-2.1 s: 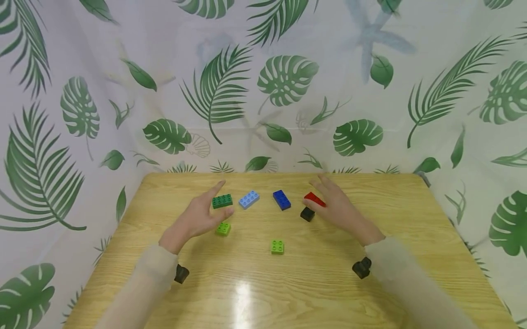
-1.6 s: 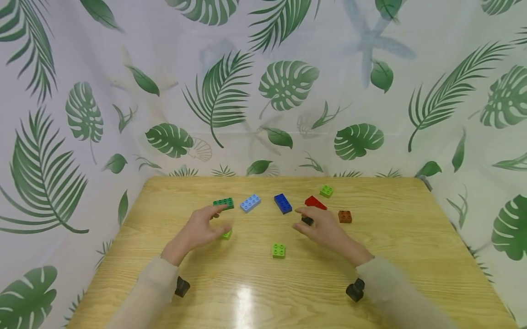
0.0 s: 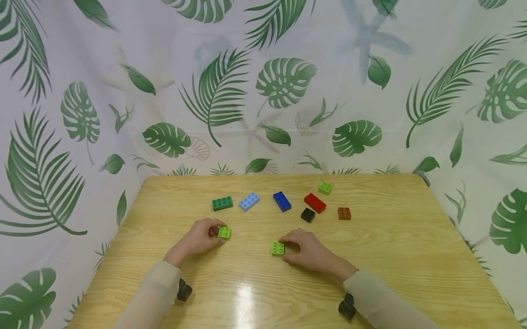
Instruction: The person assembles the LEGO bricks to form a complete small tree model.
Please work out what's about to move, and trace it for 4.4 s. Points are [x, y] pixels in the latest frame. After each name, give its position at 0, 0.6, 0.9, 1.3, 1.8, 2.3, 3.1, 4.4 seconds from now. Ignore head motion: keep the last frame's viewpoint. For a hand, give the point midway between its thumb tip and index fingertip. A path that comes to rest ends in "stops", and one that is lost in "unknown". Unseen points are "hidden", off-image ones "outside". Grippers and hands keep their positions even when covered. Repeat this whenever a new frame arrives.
small lime green square brick: [224, 233] [238, 233] [250, 235] [262, 238] [273, 242] [278, 244] stops
left hand: [238, 227] [250, 229] [261, 231] [272, 235] [282, 239] [286, 240] stops
right hand: [287, 242] [287, 241] [287, 241] [287, 241] [287, 241] [287, 241] [287, 241] [312, 204]

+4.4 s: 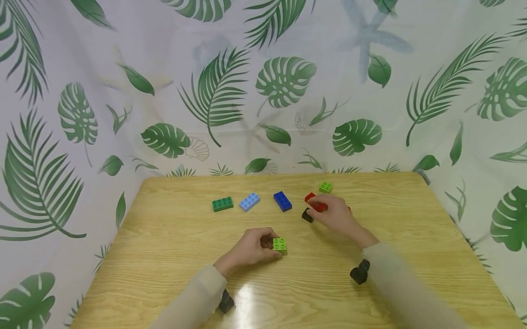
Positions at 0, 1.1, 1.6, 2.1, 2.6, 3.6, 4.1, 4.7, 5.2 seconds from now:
small lime green square brick: [325, 187] [324, 187] [324, 187] [316, 185] [303, 201] [283, 232] [280, 241] stops
right hand: [312, 203] [330, 185] [328, 185] [321, 184] [310, 197] [291, 227] [288, 234] stops

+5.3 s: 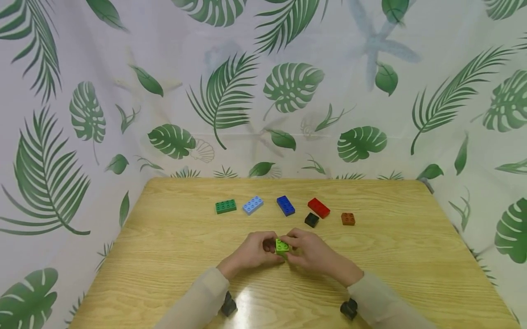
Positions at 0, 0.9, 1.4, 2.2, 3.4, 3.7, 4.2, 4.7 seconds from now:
dark green rectangular brick: [226, 207] [226, 207] [226, 207] [225, 206] [233, 208] [240, 211] [254, 220] [266, 233]
left hand: [289, 247] [286, 241] [247, 205] [238, 202] [244, 206] [253, 207] [267, 216] [279, 229]

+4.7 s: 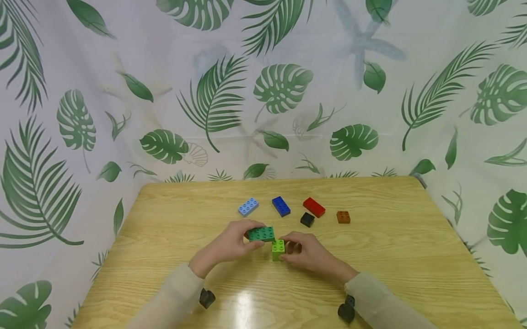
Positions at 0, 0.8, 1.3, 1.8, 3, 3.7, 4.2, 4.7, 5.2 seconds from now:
left hand: [274, 230] [277, 237] [276, 237] [276, 237] [280, 238] [279, 239] [280, 239] [284, 237] [284, 236]
right hand: [285, 243] [285, 242] [285, 242] [286, 242] [286, 242] [286, 242] [286, 242] [304, 220] [318, 200]

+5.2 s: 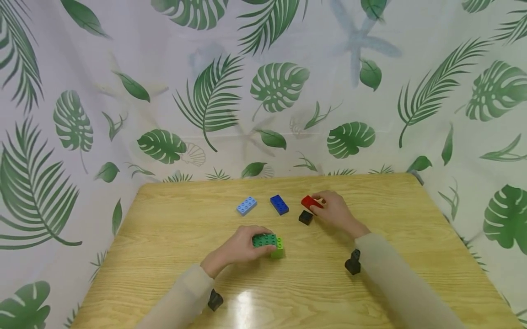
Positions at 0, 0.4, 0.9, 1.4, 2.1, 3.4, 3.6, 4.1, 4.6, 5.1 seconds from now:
red rectangular brick: [311, 203] [311, 203] [311, 203] [304, 209] [292, 233] [288, 240] stops
left hand: [282, 235] [282, 234] [283, 234] [283, 234] [282, 235] [283, 236] [283, 235] [283, 236] [283, 235] [259, 202]
right hand: [316, 198] [314, 199] [314, 199] [307, 205] [295, 227] [289, 235] stops

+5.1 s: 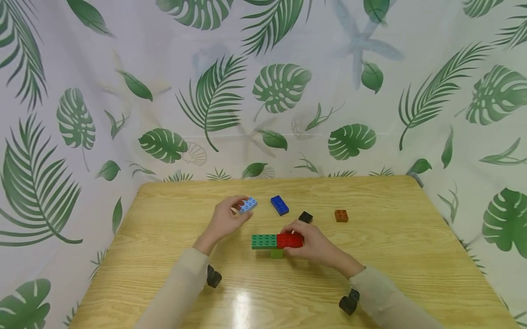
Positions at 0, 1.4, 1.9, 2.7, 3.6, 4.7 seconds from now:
light blue rectangular brick: [247, 205] [247, 207] [252, 210] [267, 228] [271, 237] [270, 237]
left hand: [260, 202] [255, 206] [257, 210] [269, 225] [274, 234] [275, 236]

